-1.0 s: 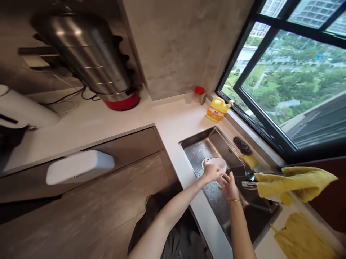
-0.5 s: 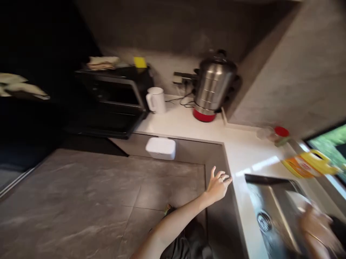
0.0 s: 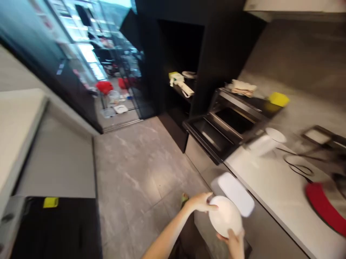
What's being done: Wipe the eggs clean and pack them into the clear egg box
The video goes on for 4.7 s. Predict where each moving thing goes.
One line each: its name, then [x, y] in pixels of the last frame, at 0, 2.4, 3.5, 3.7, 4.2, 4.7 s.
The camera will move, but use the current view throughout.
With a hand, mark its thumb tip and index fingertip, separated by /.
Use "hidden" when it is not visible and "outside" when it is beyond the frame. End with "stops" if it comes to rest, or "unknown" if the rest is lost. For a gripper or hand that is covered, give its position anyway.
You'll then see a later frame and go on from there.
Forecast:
white bowl: [225, 217] [116, 83] [127, 100] [127, 100] [124, 99] [123, 97]
cracked brown egg: hidden [110, 78] [122, 96] [122, 96] [122, 95] [121, 92]
left hand: [216, 207]/[213, 192] [114, 83]/[113, 84] [125, 101]/[125, 101] [125, 101]/[125, 102] [122, 99]/[123, 101] [122, 98]/[123, 99]

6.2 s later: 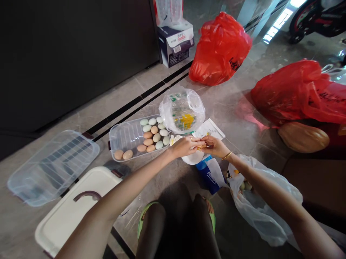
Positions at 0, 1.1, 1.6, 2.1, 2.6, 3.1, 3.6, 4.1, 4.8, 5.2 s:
cracked brown egg: [201, 145] [208, 136] [216, 133] stops
cracked pale brown egg: [207, 140] [207, 140] [207, 140] [206, 140] [205, 141] [196, 145] [198, 149] [201, 147] [214, 132] [209, 136]
left hand: [197, 147]/[206, 145] [200, 135]/[202, 125] [193, 144]/[196, 139] [183, 148]/[186, 145] [205, 141]/[206, 136] [195, 148]/[199, 144] [193, 150]/[200, 146] [191, 148]/[200, 143] [199, 142]/[203, 136] [204, 134]/[207, 131]
right hand: [201, 150]/[201, 142] [212, 136]/[210, 134] [213, 133]/[214, 130] [206, 143]/[207, 139] [204, 145]/[205, 139] [198, 149]/[199, 143] [200, 152]/[199, 145] [205, 152]/[201, 146] [217, 135]/[219, 130] [210, 138]/[211, 132]

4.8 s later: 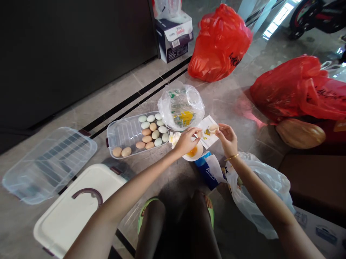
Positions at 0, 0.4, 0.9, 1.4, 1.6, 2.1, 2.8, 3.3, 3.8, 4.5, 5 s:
cracked pale brown egg: [214, 129] [208, 132] stops
whole brown egg: [141, 145] [141, 145] [141, 145] [141, 145] [141, 145] [141, 145] [141, 145] [141, 145] [141, 146] [148, 161] [142, 162]
crumpled stained tissue: [174, 138] [174, 138] [174, 138] [174, 145] [166, 154] [156, 172] [153, 170] [157, 169] [149, 169] [129, 179] [119, 184]
left hand: [199, 139]/[202, 133] [203, 131]/[206, 128] [186, 139]/[190, 136] [174, 143]/[176, 144] [164, 152]/[167, 150] [158, 168]/[161, 162] [158, 167]/[162, 165] [157, 163]/[160, 160] [140, 147]/[141, 140] [147, 167]/[143, 162] [135, 173]/[148, 162]
right hand: [216, 132]/[218, 127] [210, 135]/[210, 129] [207, 144]/[209, 142] [179, 143]/[177, 137] [170, 151]/[170, 150] [166, 169]/[166, 167] [158, 165]/[161, 165] [161, 162]/[161, 159] [159, 166]/[157, 153] [141, 171]/[149, 156] [147, 175]/[152, 149]

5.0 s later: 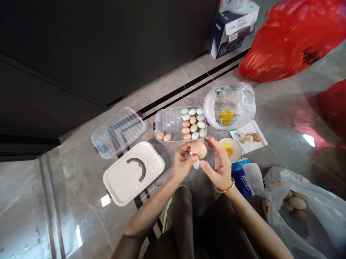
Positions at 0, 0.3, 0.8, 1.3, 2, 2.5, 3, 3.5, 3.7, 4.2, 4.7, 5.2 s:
whole brown egg: [198, 150] [202, 156] [205, 154] [205, 155] [204, 152] [205, 152] [209, 157] [256, 140] [247, 146] [247, 144] hidden hidden
left hand: [195, 158]/[198, 150] [197, 162]/[203, 158] [199, 154]/[205, 148] [194, 150]/[211, 149] [199, 151]/[207, 147] [208, 161]/[207, 145] [211, 171]/[212, 150] [216, 152]/[210, 143] [223, 152]/[215, 142] [222, 153]/[217, 141] unknown
right hand: [200, 162]/[211, 140] [199, 166]/[207, 146] [202, 162]/[210, 140] [198, 163]/[203, 145] [199, 158]/[201, 143] [202, 158]/[206, 143] [204, 165]/[210, 146] [251, 141]/[252, 136] [246, 145]/[245, 142] [246, 143]/[245, 138] unknown

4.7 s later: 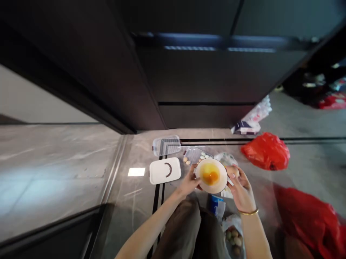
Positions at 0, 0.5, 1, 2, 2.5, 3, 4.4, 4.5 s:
white bowl: [211, 176] hidden hidden outside outside outside hidden hidden
whole brown egg: [232, 172] outside hidden [11, 12] [19, 8] [25, 5] hidden hidden

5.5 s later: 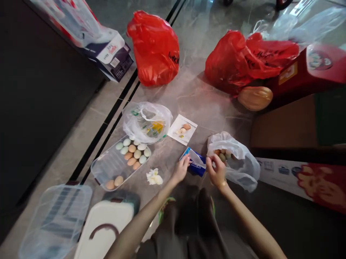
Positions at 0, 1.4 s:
clean white tissue: [197, 159] [182, 144]
left hand: [188, 158]/[191, 156] [179, 137]/[176, 137]
right hand: [205, 157]/[204, 161] [185, 125]/[190, 118]

